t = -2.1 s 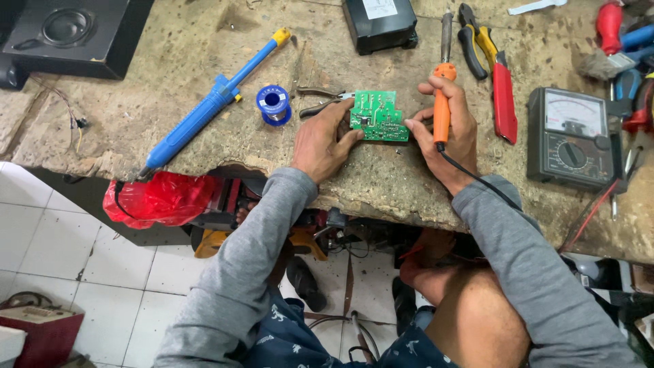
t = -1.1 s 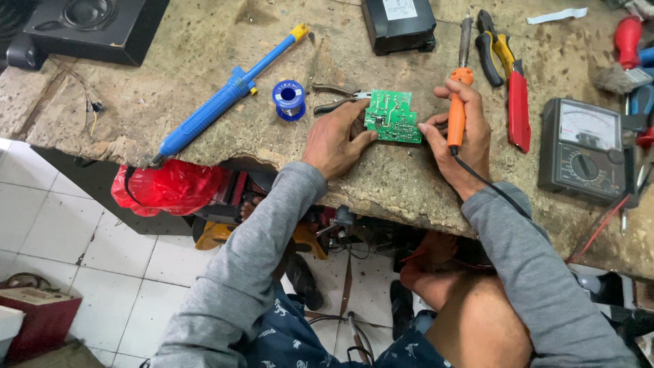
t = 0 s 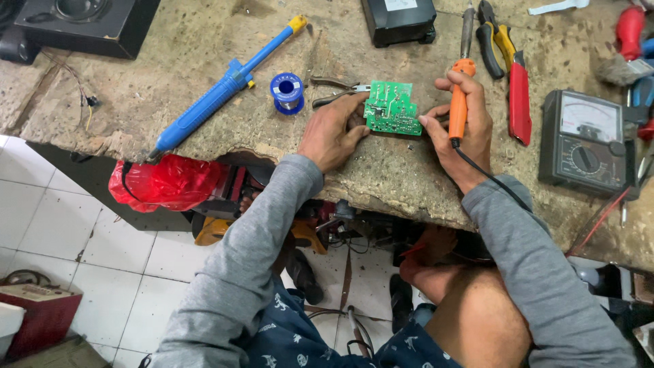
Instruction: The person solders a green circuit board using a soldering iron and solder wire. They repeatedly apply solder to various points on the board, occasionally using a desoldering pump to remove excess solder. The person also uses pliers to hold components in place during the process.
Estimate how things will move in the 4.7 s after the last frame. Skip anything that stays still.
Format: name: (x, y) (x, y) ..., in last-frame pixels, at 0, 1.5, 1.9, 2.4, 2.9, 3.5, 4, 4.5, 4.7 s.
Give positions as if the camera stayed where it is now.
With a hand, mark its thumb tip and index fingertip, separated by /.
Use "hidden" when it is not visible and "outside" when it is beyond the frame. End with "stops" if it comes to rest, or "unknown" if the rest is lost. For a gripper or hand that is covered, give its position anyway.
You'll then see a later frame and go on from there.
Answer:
left hand: (367, 129)/(373, 93) (367, 128)/(371, 93) (368, 129)/(371, 94) (369, 128)/(370, 93) (375, 123)/(370, 92) (367, 108)/(375, 100) (366, 107)/(374, 101) (368, 113)/(376, 98) (369, 115)/(376, 98)

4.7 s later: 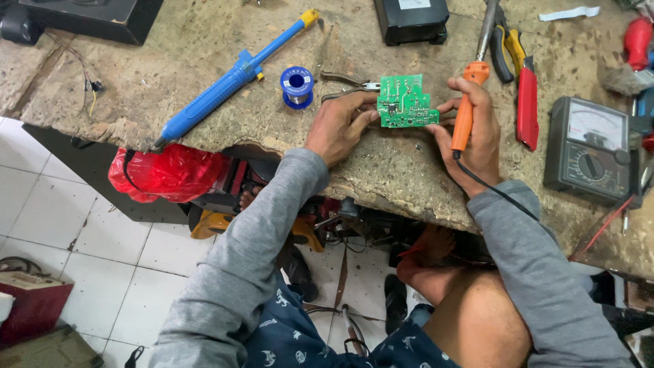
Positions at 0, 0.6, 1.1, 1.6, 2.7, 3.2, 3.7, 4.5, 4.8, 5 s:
orange soldering iron: (474, 81) (572, 125) (546, 155) (518, 141) (432, 161) (504, 141) (498, 147) (486, 144) stops
blue solder wire spool: (297, 87) (297, 87) (297, 87) (285, 77) (379, 158) (336, 121) (345, 120) stops
left hand: (379, 113)/(387, 96) (375, 117)/(384, 99) (347, 92)/(346, 69) (304, 76)/(281, 61) (405, 170)/(398, 140) (354, 124)/(345, 95) (363, 119)/(354, 97) (363, 122)/(357, 103) stops
right hand: (430, 119)/(460, 80) (553, 138)/(560, 129) (519, 167)/(529, 158) (483, 162)/(495, 151) (424, 179)/(419, 173) (486, 155)/(501, 138) (508, 143)/(508, 142) (494, 141)/(496, 138) stops

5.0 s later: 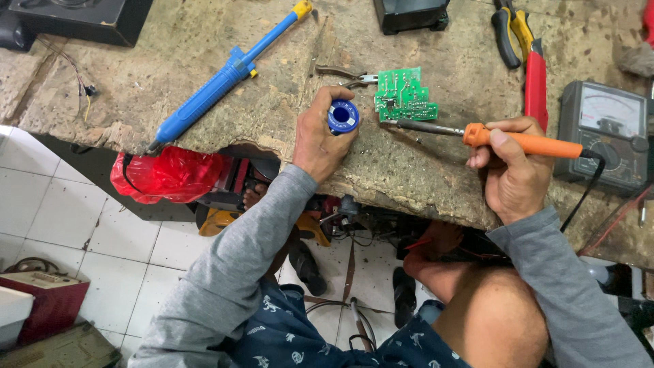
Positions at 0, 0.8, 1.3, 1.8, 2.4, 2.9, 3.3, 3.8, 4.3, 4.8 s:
left hand: (357, 120)/(350, 98) (359, 117)/(350, 97) (359, 118)/(350, 98) (361, 116)/(351, 97) (356, 116)/(349, 97) (361, 110)/(347, 92) (360, 107)/(349, 85) stops

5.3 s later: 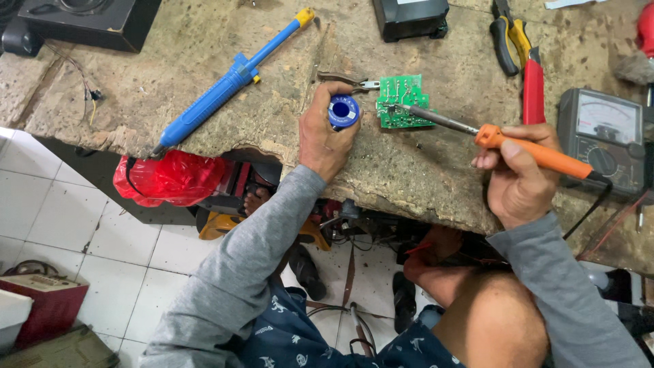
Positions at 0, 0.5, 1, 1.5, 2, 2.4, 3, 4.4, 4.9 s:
orange soldering iron: (498, 140) (483, 145) (478, 145) (478, 145) (498, 141) (500, 141) (512, 138) (499, 121) (499, 123)
left hand: (359, 111)/(350, 90) (361, 113)/(352, 92) (362, 113)/(352, 92) (363, 114)/(353, 93) (359, 108)/(347, 89) (366, 109)/(354, 89) (371, 99)/(354, 86) (368, 104)/(351, 83) (367, 105)/(350, 83)
right hand: (508, 145)/(511, 134) (489, 151)/(495, 140) (485, 152)/(489, 141) (483, 152)/(488, 141) (509, 147)/(512, 133) (509, 147)/(512, 134) (522, 143)/(524, 132) (476, 141)/(486, 123) (476, 141)/(484, 126)

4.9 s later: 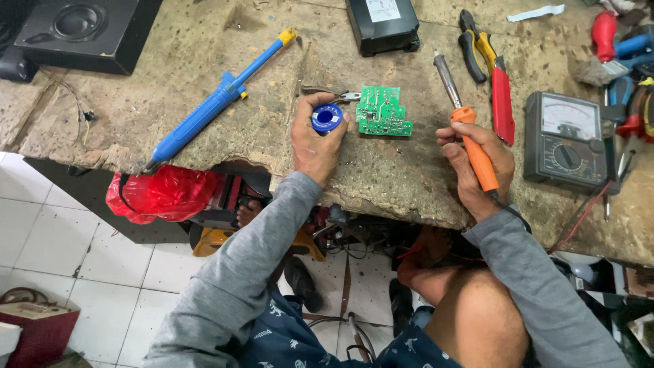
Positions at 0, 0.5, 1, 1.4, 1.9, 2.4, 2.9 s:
blue solder wire spool: (327, 119) (329, 119) (329, 119) (329, 118) (330, 119) (335, 124) (358, 142)
left hand: (347, 114)/(330, 95) (349, 115)/(333, 96) (349, 116)/(335, 98) (349, 116)/(334, 96) (350, 116)/(336, 97) (356, 124)/(343, 104) (378, 144)/(373, 123)
right hand: (447, 142)/(454, 128) (449, 141)/(456, 127) (448, 141)/(455, 128) (450, 140)/(457, 127) (451, 141)/(456, 127) (464, 141)/(468, 122) (451, 149)/(463, 137)

